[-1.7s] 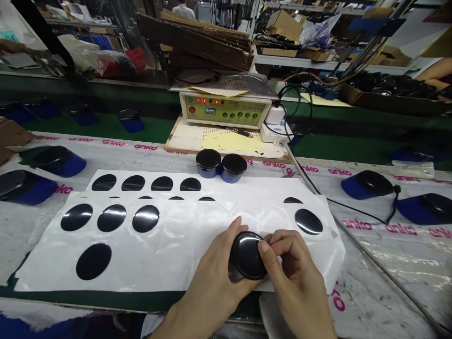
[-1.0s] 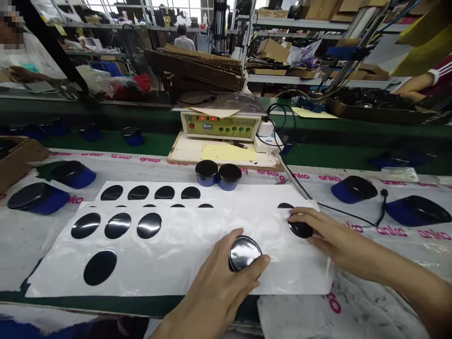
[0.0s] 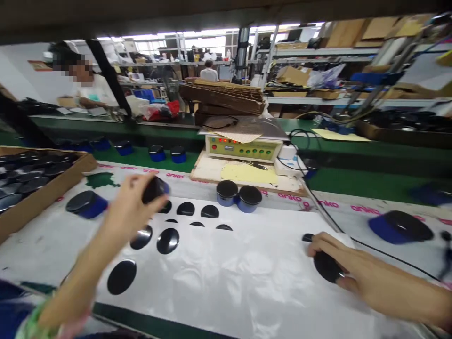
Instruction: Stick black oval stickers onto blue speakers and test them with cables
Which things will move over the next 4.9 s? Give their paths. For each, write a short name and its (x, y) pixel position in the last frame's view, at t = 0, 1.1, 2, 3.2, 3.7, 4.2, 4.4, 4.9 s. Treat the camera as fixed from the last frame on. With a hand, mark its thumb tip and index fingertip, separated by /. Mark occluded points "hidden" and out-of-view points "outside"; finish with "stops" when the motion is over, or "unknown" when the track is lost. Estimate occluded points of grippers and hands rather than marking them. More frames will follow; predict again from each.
blue speaker with black top: (155, 191) (258, 285) (258, 284) (262, 284) (176, 155) (166, 157) stops
blue speaker with black top: (86, 204) (86, 204) (86, 204) (86, 204) (86, 204) (92, 196) (139, 227) (145, 240)
black oval sticker: (328, 266) hidden (257, 277) (263, 276) hidden hidden hidden hidden
left hand: (169, 200)/(165, 183) (268, 318)/(244, 239) (271, 313)/(250, 242) (272, 300)/(269, 264) (190, 155)/(188, 147) (101, 185)/(97, 180) (133, 221)/(120, 205) (148, 239)/(131, 222)

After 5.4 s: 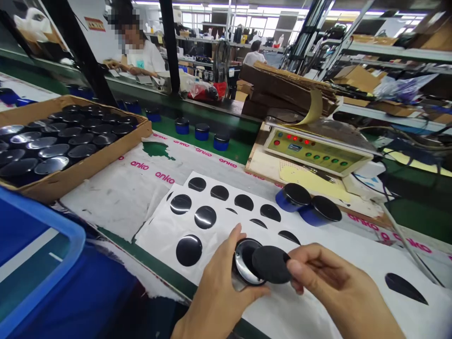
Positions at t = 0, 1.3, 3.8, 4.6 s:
blue speaker with black top: (248, 262) (249, 259) (341, 114) (341, 114)
blue speaker with black top: (321, 211) (321, 211) (321, 211) (389, 223)
blue speaker with black top: (293, 198) (293, 198) (302, 198) (397, 188)
black oval sticker: (272, 264) (253, 263) hidden hidden
left hand: (256, 288)/(240, 226) (261, 283)/(241, 225) (306, 210)/(305, 179) (386, 256)/(378, 174)
right hand: (288, 263)/(290, 271) (267, 252)/(269, 257) unknown

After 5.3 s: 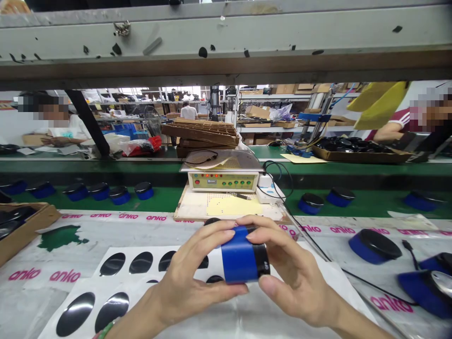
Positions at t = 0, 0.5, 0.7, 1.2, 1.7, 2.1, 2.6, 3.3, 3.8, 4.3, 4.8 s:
blue speaker with black top: (244, 256) (247, 257) (250, 259) (255, 253) (259, 277) (261, 279) (260, 281) (250, 282) (255, 290) stops
blue speaker with black top: (213, 225) (213, 225) (213, 225) (213, 232) (210, 224) (220, 235) (222, 239) (207, 233) stops
left hand: (238, 289)/(232, 233) (243, 294)/(235, 238) (246, 298)/(238, 240) (215, 243)/(212, 210) (218, 237)/(206, 210) (224, 249)/(219, 216) (218, 252)/(222, 219) (218, 256)/(213, 228) (258, 327)/(256, 268) (261, 332)/(258, 268) (261, 331)/(259, 268)
right hand: (262, 280)/(250, 240) (258, 287)/(251, 245) (260, 286)/(253, 247) (272, 280)/(265, 241) (272, 297)/(252, 290) (267, 297)/(244, 258) (267, 292)/(247, 281) (234, 233)/(230, 224) (207, 212)/(207, 208) (206, 205)/(207, 201) (206, 204)/(206, 200)

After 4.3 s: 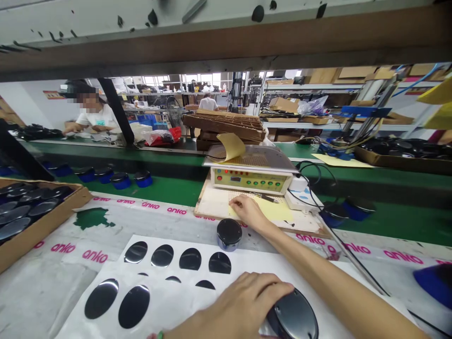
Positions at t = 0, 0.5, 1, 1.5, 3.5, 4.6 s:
blue speaker with black top: (292, 316) (293, 318) (294, 324) (252, 244) hidden hidden
blue speaker with black top: (229, 234) (229, 234) (229, 234) (229, 234) (229, 231) (292, 251)
left hand: outside/(295, 290) outside/(297, 291) outside/(299, 297) (258, 261)/(239, 207) (98, 224)/(108, 212) (320, 275)/(380, 246)
right hand: (228, 204)/(228, 199) (228, 203)/(228, 199) (229, 200)/(229, 196) (270, 231)/(266, 224) (218, 251)/(206, 234) (402, 313)/(370, 229)

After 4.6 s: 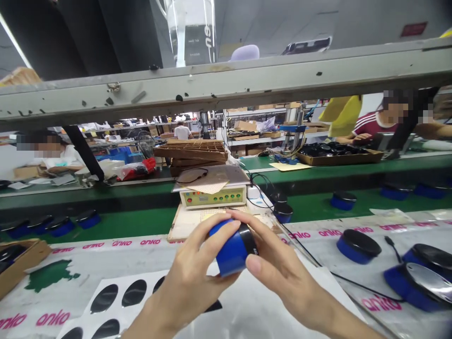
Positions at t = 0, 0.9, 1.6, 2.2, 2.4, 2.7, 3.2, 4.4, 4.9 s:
blue speaker with black top: (233, 247) (232, 244) (229, 244) (228, 244) (228, 246) (209, 258) hidden (181, 249) (181, 249)
blue speaker with black top: (283, 212) (283, 212) (283, 212) (283, 212) (283, 212) (283, 212) (283, 212) (238, 255) (240, 252)
black test cable: (371, 291) (371, 291) (371, 291) (371, 291) (371, 291) (371, 291) (371, 291) (324, 287) (289, 245)
left hand: (234, 255)/(240, 224) (232, 257)/(236, 227) (238, 264)/(235, 227) (238, 265)/(235, 227) (224, 257)/(231, 224) (202, 268)/(215, 247) (218, 239)/(221, 219) (217, 228)/(248, 220) (266, 272)/(243, 220)
right hand: (248, 256)/(236, 216) (247, 258)/(237, 216) (239, 274)/(239, 215) (239, 274)/(239, 216) (230, 264)/(229, 215) (282, 243)/(274, 229) unknown

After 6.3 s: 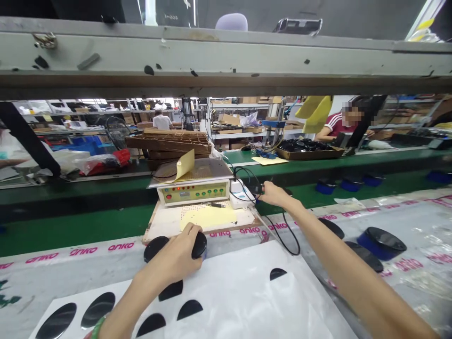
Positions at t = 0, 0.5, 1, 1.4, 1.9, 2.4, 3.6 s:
blue speaker with black top: (197, 245) (183, 247) stops
blue speaker with black top: (258, 189) (239, 253) (210, 241) (209, 243) (203, 237) (205, 239) (215, 245)
blue speaker with black top: (301, 194) (301, 194) (301, 194) (301, 194) (301, 194) (301, 194) (259, 195)
black test cable: (295, 247) (314, 300) (246, 241) (243, 238) (254, 296) (270, 228) (299, 252)
left hand: (196, 255)/(203, 236) (219, 238)/(230, 213) (201, 221)/(215, 211) (216, 234)/(212, 217) (218, 252)/(214, 215) (208, 254)/(233, 255) (235, 263)/(227, 213)
right hand: (256, 189)/(259, 186) (251, 246)/(251, 220) (246, 247)/(243, 259) (246, 244)/(243, 254) (230, 240)/(224, 250) (229, 248)/(225, 255) (259, 196)/(272, 196)

